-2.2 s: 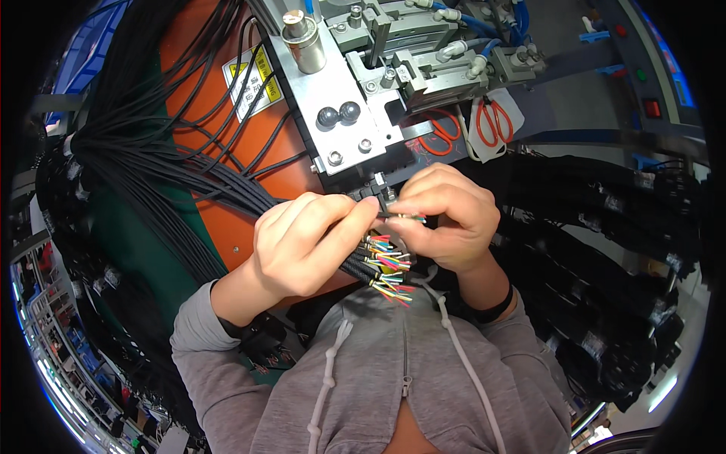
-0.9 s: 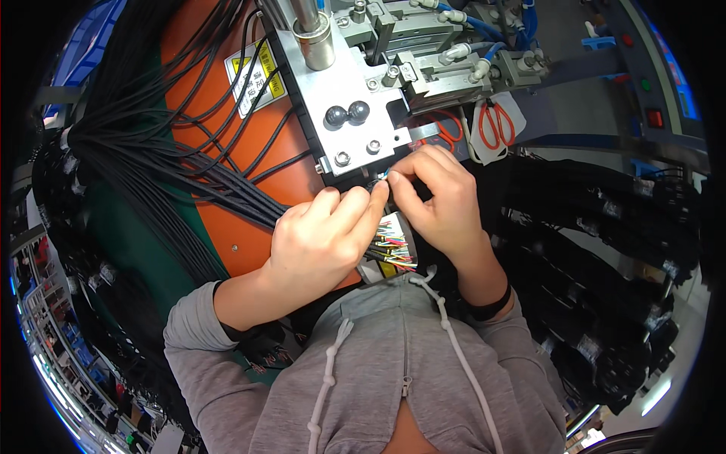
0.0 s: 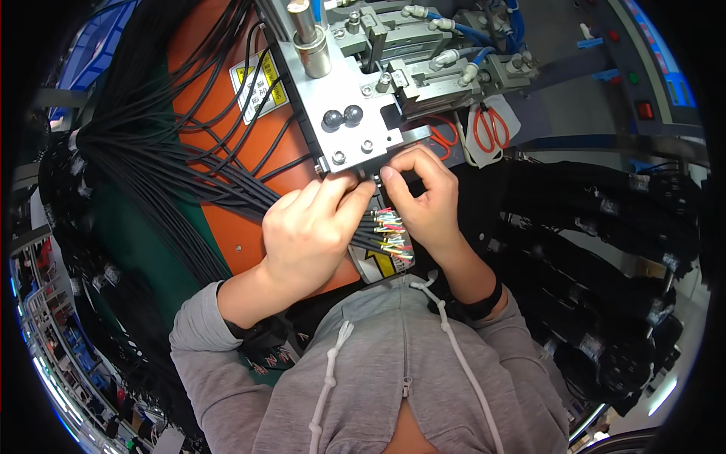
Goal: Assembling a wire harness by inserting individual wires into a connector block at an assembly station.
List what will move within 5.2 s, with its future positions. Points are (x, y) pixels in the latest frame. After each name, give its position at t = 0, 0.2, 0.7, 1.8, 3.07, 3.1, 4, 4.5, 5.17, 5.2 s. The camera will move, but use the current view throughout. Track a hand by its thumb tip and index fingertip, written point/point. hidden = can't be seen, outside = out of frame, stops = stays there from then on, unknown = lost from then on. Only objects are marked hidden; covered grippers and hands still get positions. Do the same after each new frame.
bundle of black cables: (233, 191) (231, 191) (220, 176) (238, 182) (232, 191) (232, 190) (235, 184) (238, 184) (233, 188) (233, 189)
black cable with colored wire ends: hidden hidden (385, 210) (384, 201) (365, 184) (366, 183) hidden hidden hidden hidden
black cable with colored wire ends: hidden hidden hidden hidden hidden hidden (382, 199) (378, 197) (369, 186) (369, 186)
left hand: (350, 212)/(365, 185) (339, 215)/(346, 196) (355, 220)/(363, 197) (353, 221)/(371, 191) (348, 221)/(356, 196) (344, 221)/(352, 196) (371, 215)/(366, 200) (354, 215)/(360, 199) (352, 222)/(370, 190) (353, 220)/(371, 189)
right hand: (385, 170)/(394, 169) (387, 175)/(392, 172) (388, 219)/(394, 207) (395, 205)/(405, 196) (387, 172)/(394, 170) (387, 173)/(394, 171) (378, 199)/(399, 175) (393, 192)/(408, 187) (391, 180)/(396, 178) (391, 179)/(395, 178)

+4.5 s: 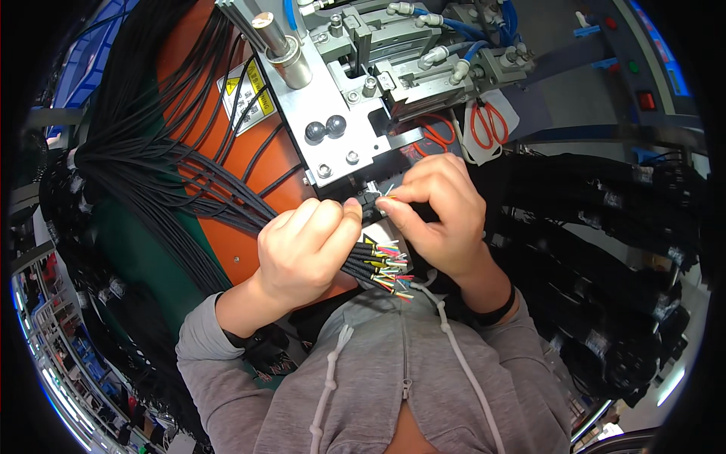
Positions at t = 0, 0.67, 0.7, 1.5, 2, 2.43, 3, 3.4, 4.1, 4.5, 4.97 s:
bundle of black cables: (229, 199) (227, 202) (226, 202) (226, 199) (220, 186) (220, 177) (226, 194) stops
black cable with colored wire ends: (371, 204) (363, 191) (362, 192) hidden hidden hidden hidden hidden hidden hidden hidden
black cable with colored wire ends: hidden hidden hidden hidden (380, 235) (354, 202) (367, 208) (372, 202) (364, 191) (368, 186) hidden
left hand: (348, 223)/(352, 207) (347, 229)/(364, 196) (348, 228)/(364, 195) (333, 226)/(337, 204) (359, 243)/(368, 213) (358, 232)/(358, 209) (357, 217)/(349, 207) (348, 226)/(356, 203) (353, 229)/(374, 192) (350, 218)/(363, 190) (336, 222)/(337, 201)
right hand: (386, 199)/(401, 192) (385, 184)/(390, 182) (385, 184)/(389, 183) (383, 202)/(383, 192) (390, 235)/(390, 220) (384, 217)/(391, 199) (368, 209)/(380, 195) (386, 203)/(398, 197) (387, 187)/(394, 186) (381, 183)/(386, 181) (376, 219)/(375, 208)

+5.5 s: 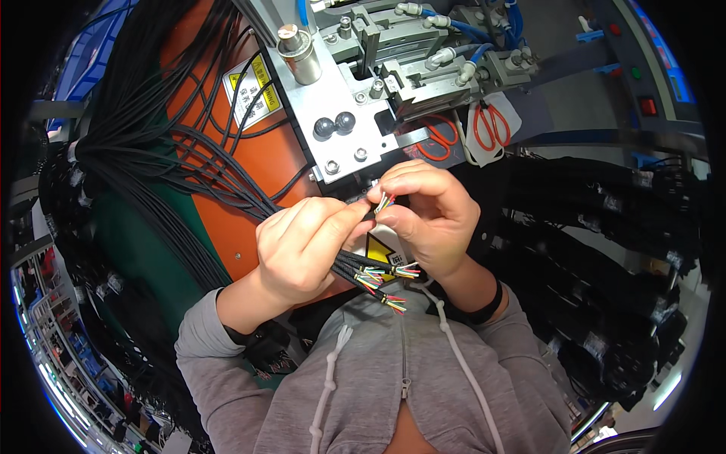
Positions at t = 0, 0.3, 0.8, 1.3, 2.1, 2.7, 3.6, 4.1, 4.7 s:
black cable with colored wire ends: (374, 210) (373, 205) (386, 205) (366, 191) hidden hidden hidden hidden hidden
black cable with colored wire ends: hidden hidden hidden hidden (373, 230) (375, 211) (378, 199) (368, 192) (366, 183)
left hand: (366, 223)/(356, 204) (362, 219)/(357, 204) (352, 227)/(373, 197) (350, 222)/(368, 192) (342, 218)/(340, 204) (363, 222)/(361, 207) (357, 230)/(379, 198) (353, 225)/(376, 191) (354, 213)/(363, 189)
right hand: (375, 213)/(389, 194) (370, 213)/(388, 200) (393, 206)/(405, 203) (388, 182)/(396, 183) (397, 200)/(400, 192) (375, 215)/(387, 195) (396, 200)/(404, 196) (391, 185)/(398, 185) (384, 175)/(390, 172)

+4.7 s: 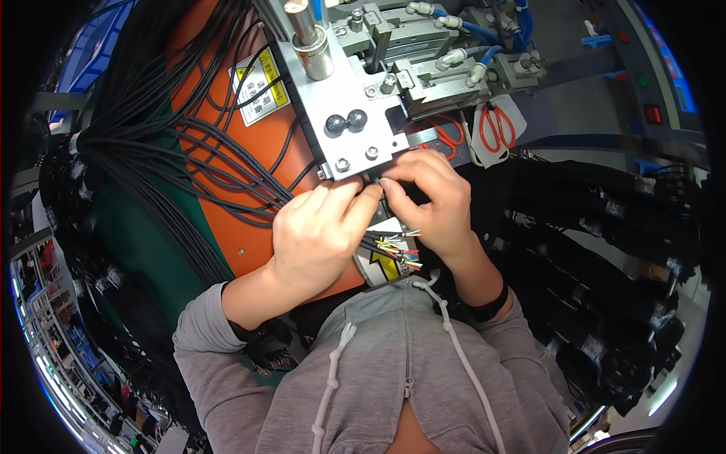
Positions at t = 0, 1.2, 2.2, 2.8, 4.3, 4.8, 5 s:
black cable with colored wire ends: hidden (383, 211) (375, 190) (376, 182) hidden hidden hidden
left hand: (361, 211)/(372, 188) (375, 221)/(371, 207) (359, 225)/(377, 191) (350, 216)/(367, 192) (355, 221)/(366, 199) (364, 227)/(390, 194) (362, 222)/(382, 188)
right hand: (393, 174)/(399, 172) (384, 211)/(399, 200) (397, 184)/(406, 186) (391, 172)/(396, 175) (392, 198)/(404, 197) (398, 180)/(407, 183) (398, 183)/(403, 185)

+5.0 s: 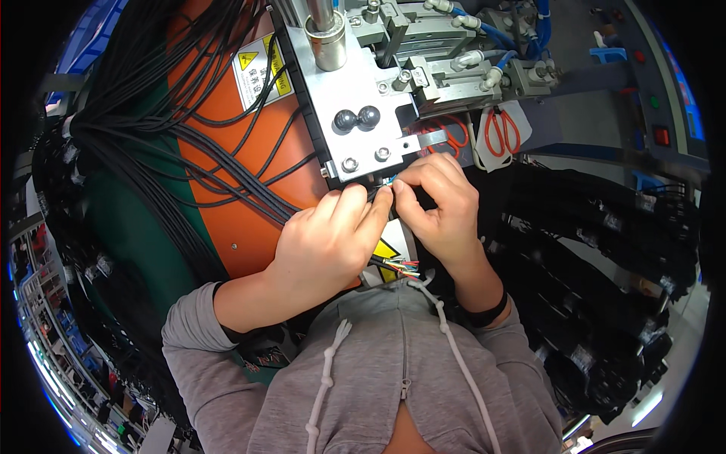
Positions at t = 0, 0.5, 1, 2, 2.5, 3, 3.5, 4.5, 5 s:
bundle of black cables: (233, 173) (231, 162) (227, 162) (231, 159) (229, 163) (229, 173) (225, 162) (146, 128) (148, 126)
black cable with colored wire ends: hidden hidden (398, 220) (389, 207) (394, 207) (375, 188) (376, 177) hidden hidden
left hand: (362, 221)/(385, 187) (353, 217)/(369, 191) (373, 219)/(377, 196) (363, 216)/(369, 201) (357, 223)/(383, 195) (359, 220)/(377, 192) (355, 210)/(372, 187) (373, 225)/(377, 208) (359, 227)/(383, 202)
right hand: (401, 182)/(406, 184) (391, 175)/(400, 178) (394, 234)/(403, 218) (392, 216)/(401, 205) (403, 212)/(415, 205) (401, 182)/(406, 184) (391, 173)/(400, 175) (387, 235)/(399, 213) (409, 203)/(417, 201)

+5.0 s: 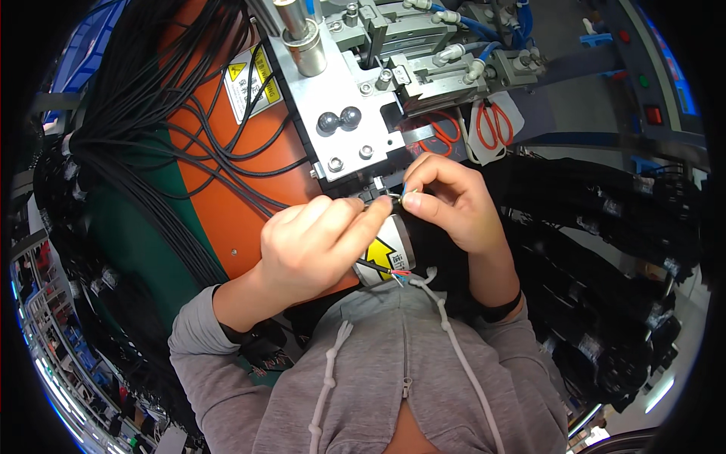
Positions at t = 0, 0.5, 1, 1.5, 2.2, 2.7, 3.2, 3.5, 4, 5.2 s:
bundle of black cables: (145, 142) (140, 146) (134, 145) (134, 143) (132, 142) (132, 143) (129, 145) (125, 141) (108, 123) (153, 40)
black cable with colored wire ends: (252, 191) (245, 203) (239, 198) (237, 191) stops
black cable with colored wire ends: (233, 191) (226, 196) (224, 190) (226, 186) (226, 190) (227, 190) (227, 208) (226, 213) (219, 213) hidden
left hand: (353, 227)/(373, 201) (350, 219)/(376, 186) (352, 210)/(364, 185) (358, 227)/(362, 210) (369, 223)/(370, 206) (353, 217)/(364, 198) (356, 223)/(378, 195) (357, 220)/(368, 190) (351, 215)/(359, 193) outside
right hand: (400, 201)/(407, 198) (391, 179)/(398, 182) (388, 169)/(395, 170) (389, 240)/(401, 232) (384, 208)/(400, 193) (391, 200)/(405, 196) (390, 182)/(401, 180) (389, 177)/(398, 179) (388, 174)/(393, 174) (359, 257)/(347, 248)

